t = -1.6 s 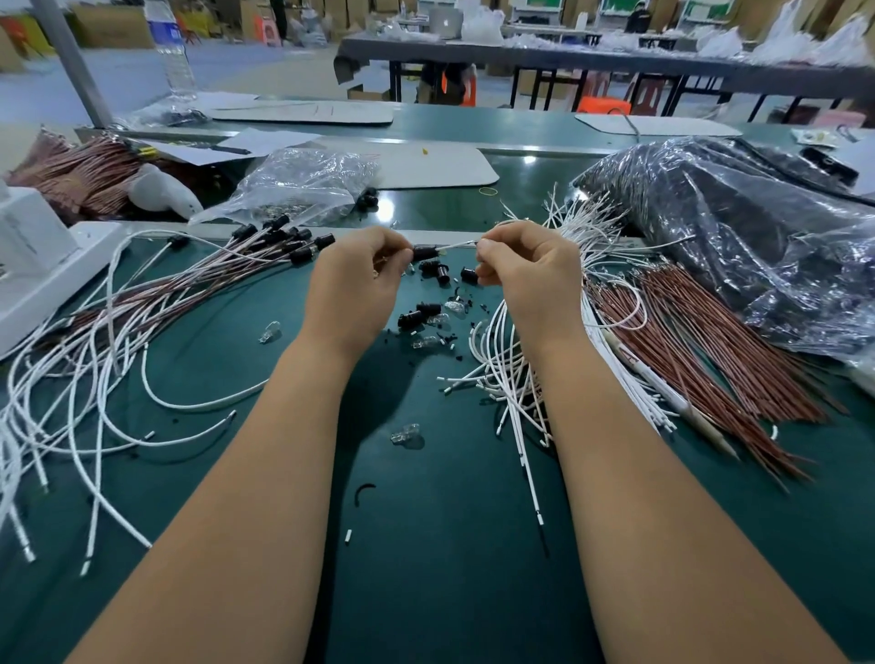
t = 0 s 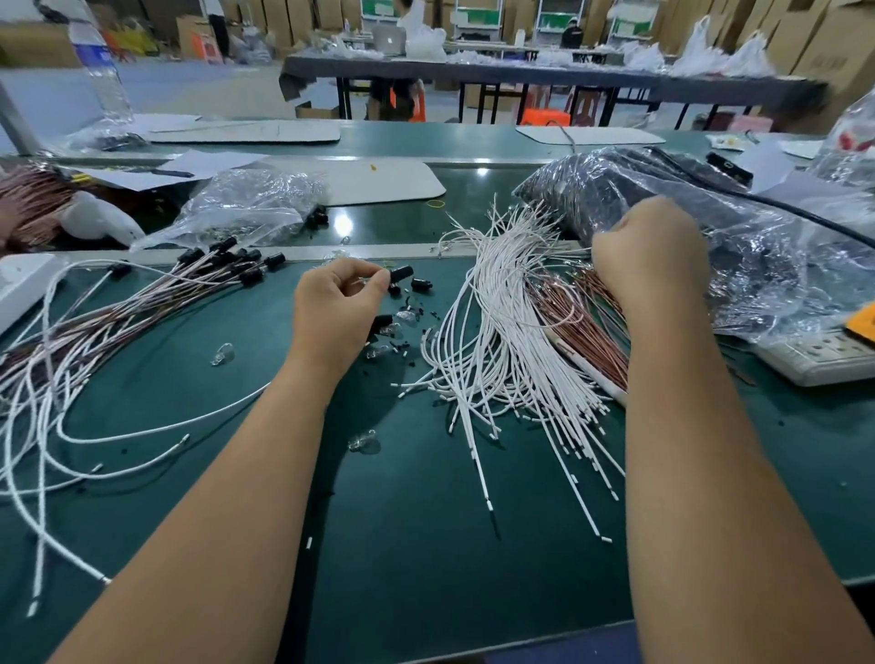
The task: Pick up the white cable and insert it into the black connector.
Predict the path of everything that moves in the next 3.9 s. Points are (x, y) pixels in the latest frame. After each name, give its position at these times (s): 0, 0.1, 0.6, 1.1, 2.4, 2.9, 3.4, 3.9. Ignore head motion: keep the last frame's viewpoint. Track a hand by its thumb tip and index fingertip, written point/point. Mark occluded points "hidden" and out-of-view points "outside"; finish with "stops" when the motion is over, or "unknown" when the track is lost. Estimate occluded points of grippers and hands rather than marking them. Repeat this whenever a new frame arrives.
white cable: (246, 398) (239, 401) (218, 413) (209, 414) (202, 416) (189, 418) (209, 408) (214, 407)
black connector: (401, 274) (391, 262) (375, 247) (374, 256) (387, 277) (403, 263) (387, 268) (395, 268)
brown wire: hidden (576, 174) (458, 235) (482, 237) (465, 247) (432, 257) (348, 279) (259, 339)
left hand: (387, 272)/(391, 281) (377, 264)/(383, 272) (359, 250)/(362, 257) (362, 257)/(366, 261) (384, 283)/(388, 282) (359, 281)/(356, 249) (370, 271)/(371, 262) (379, 273)/(382, 273)
right hand: (614, 240)/(612, 255) (564, 196)/(553, 214) (407, 251)/(405, 256) (445, 245)/(438, 239) (392, 269)/(390, 271) (406, 263)/(403, 260) (438, 249)/(429, 264) (421, 268)/(409, 261)

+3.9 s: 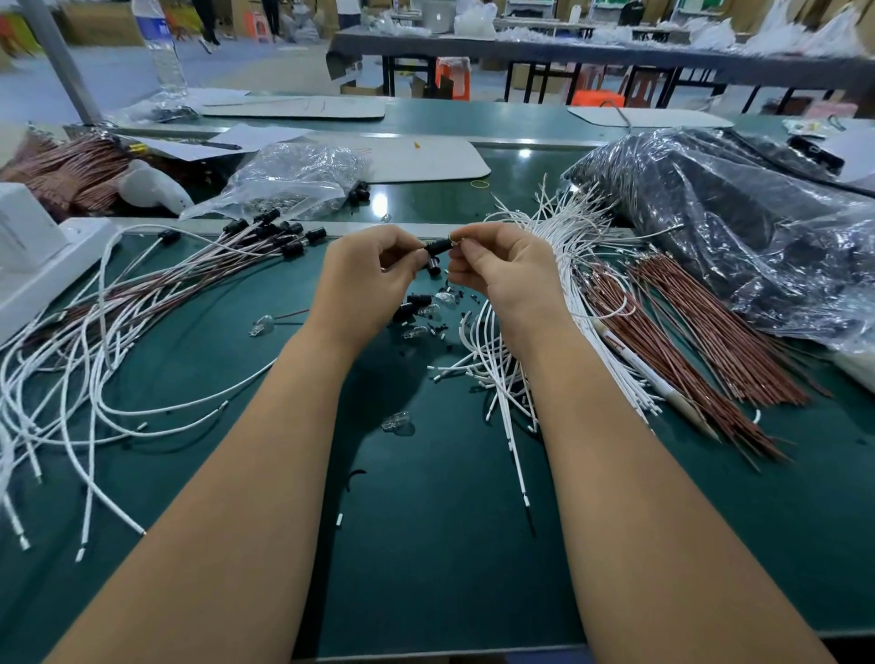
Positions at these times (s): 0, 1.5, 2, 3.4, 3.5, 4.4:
white cable: (252, 376) (219, 403) (233, 380) stops
black connector: (437, 246) (437, 251) (403, 250) (431, 261) (433, 261) (434, 274)
brown wire: (298, 312) (265, 333) (255, 344) stops
left hand: (421, 252)/(424, 252) (425, 267)/(432, 265) (391, 261)/(396, 268) (417, 268)/(420, 270) (419, 266)/(422, 268) (425, 280)/(426, 284)
right hand: (464, 248)/(453, 240) (443, 247)/(443, 249) (418, 310)/(428, 299) (447, 250)/(452, 245) (448, 250)/(455, 247) (452, 265)/(449, 268)

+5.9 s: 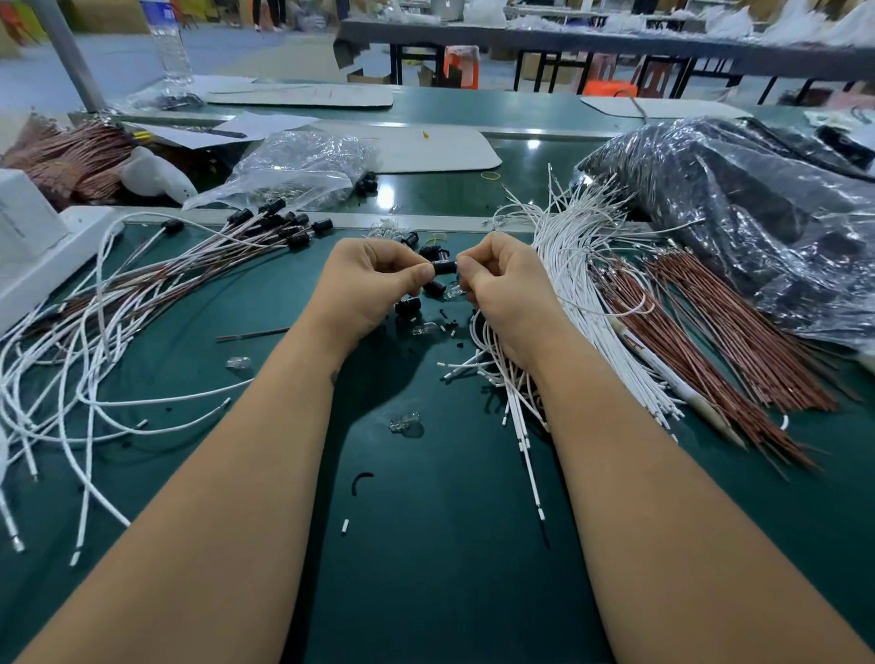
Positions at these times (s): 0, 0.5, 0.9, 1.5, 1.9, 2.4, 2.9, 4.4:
white cable: (235, 386) (236, 388) (216, 385) (230, 382) (231, 392) stops
black connector: (444, 267) (442, 254) (405, 224) (425, 234) (402, 229) (413, 233) (433, 247) (444, 266)
small clear bulb: hidden hidden (466, 254) (450, 232) hidden hidden hidden hidden
small clear bulb: (425, 329) (425, 329) (425, 329) (425, 329) (425, 329) (434, 259) (458, 244) hidden
left hand: (433, 270)/(433, 272) (432, 255)/(433, 265) (408, 230)/(410, 224) (406, 239)/(418, 240) (389, 235)/(398, 247) (401, 235)/(406, 247) (419, 250)/(425, 261) (433, 265)/(430, 277)
right hand: (458, 260)/(459, 268) (457, 246)/(459, 247) (473, 244)/(475, 236) (461, 230)/(456, 229) (447, 290)/(427, 290) (440, 261)/(437, 268) (464, 241)/(459, 237) (459, 257)/(462, 267)

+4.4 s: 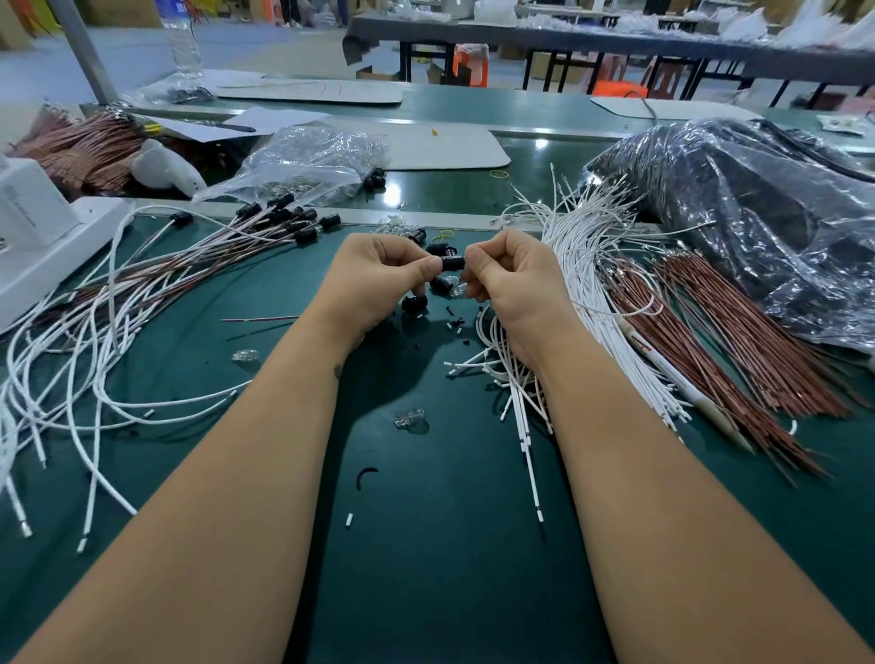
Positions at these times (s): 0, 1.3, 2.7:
black connector: (453, 263) (443, 248) (458, 257)
left hand: (441, 262)/(438, 274) (431, 246)/(433, 257) (449, 257)/(444, 268)
right hand: (468, 254)/(470, 264) (488, 239)/(491, 234) (470, 243)/(488, 260)

